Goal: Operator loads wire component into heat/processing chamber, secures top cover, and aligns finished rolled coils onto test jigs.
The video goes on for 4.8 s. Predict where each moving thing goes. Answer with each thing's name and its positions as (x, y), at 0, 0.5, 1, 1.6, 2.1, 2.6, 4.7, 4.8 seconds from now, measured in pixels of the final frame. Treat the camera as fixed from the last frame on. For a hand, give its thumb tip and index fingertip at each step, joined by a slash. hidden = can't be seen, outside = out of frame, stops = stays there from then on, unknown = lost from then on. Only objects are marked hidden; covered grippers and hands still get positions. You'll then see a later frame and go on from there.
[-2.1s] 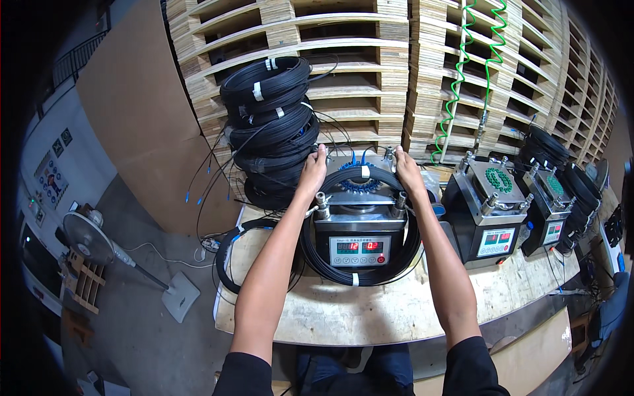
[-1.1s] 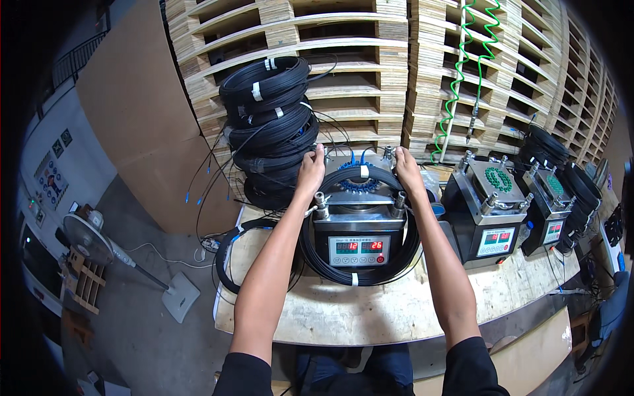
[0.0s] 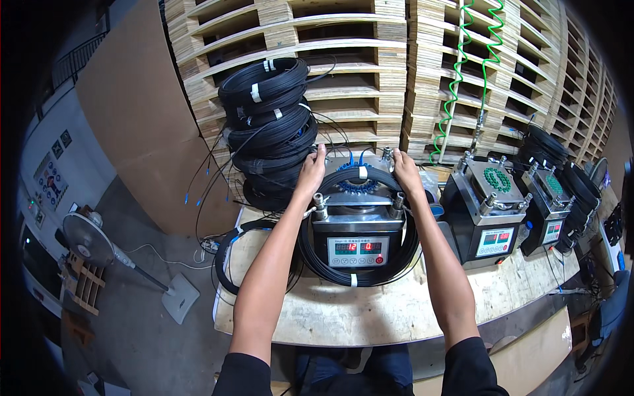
left hand: (319, 145)/(319, 159) (319, 144)/(318, 155) (320, 143)/(312, 154) (313, 143)/(313, 156) (315, 142)/(315, 154) (309, 142)/(314, 156) (312, 143)/(309, 149) (309, 146)/(302, 151)
right hand: (395, 147)/(394, 153) (395, 147)/(393, 151) (397, 146)/(392, 148) (400, 140)/(394, 154) (401, 141)/(395, 156) (408, 141)/(395, 150) (394, 142)/(389, 142) (392, 142)/(388, 143)

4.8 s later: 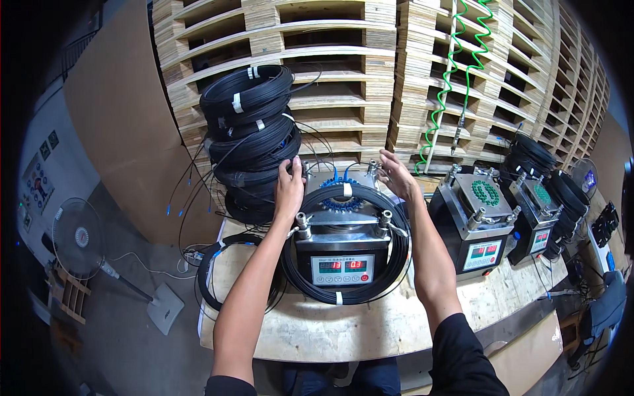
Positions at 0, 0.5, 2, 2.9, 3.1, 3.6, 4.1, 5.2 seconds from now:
metal clamp lever: (292, 232) (292, 232) (292, 232) (296, 230) (297, 231) (321, 231) (322, 227) hidden
metal clamp lever: (398, 231) (398, 231) (398, 231) (398, 231) (398, 231) (398, 231) (402, 231) (378, 230)
metal clamp lever: (302, 176) (304, 174) (313, 164) (321, 167) stops
left hand: (297, 158)/(290, 162) (300, 159)/(290, 160) (316, 151)/(320, 156) (288, 226)/(289, 222) (292, 229)/(289, 222) (340, 228)/(334, 226) (318, 223)/(301, 201) (321, 198)/(314, 194)
right hand: (383, 154)/(379, 155) (373, 158)/(382, 158) (380, 186)/(381, 176) (390, 185)/(388, 179) (390, 185)/(389, 178) (391, 183)/(390, 178) (401, 225)/(407, 227) (351, 159)/(357, 152)

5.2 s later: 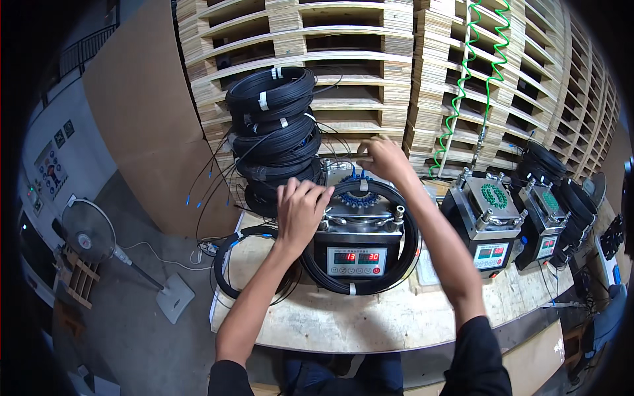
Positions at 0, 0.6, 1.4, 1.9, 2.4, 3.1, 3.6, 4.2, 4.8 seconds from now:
black cable coil with white tape and blue connectors: (358, 237) (355, 237) (353, 238) (354, 237) (354, 237) (354, 237) (353, 238) (351, 288) (342, 341)
left hand: (330, 193)/(324, 190) (351, 180)/(347, 170) (352, 164)/(346, 166) (350, 151)/(348, 158) (352, 167)/(350, 168) (329, 180)/(330, 179) (334, 200)/(329, 182) (324, 233)/(321, 219) (325, 305)/(321, 298)
right hand: (359, 159)/(364, 152) (361, 173)/(363, 170) (369, 174)/(372, 168) (362, 165)/(358, 161) (358, 173)/(360, 168) (386, 180)/(378, 174) (379, 200)/(380, 184) (376, 232)/(385, 226) (359, 304)/(363, 294)

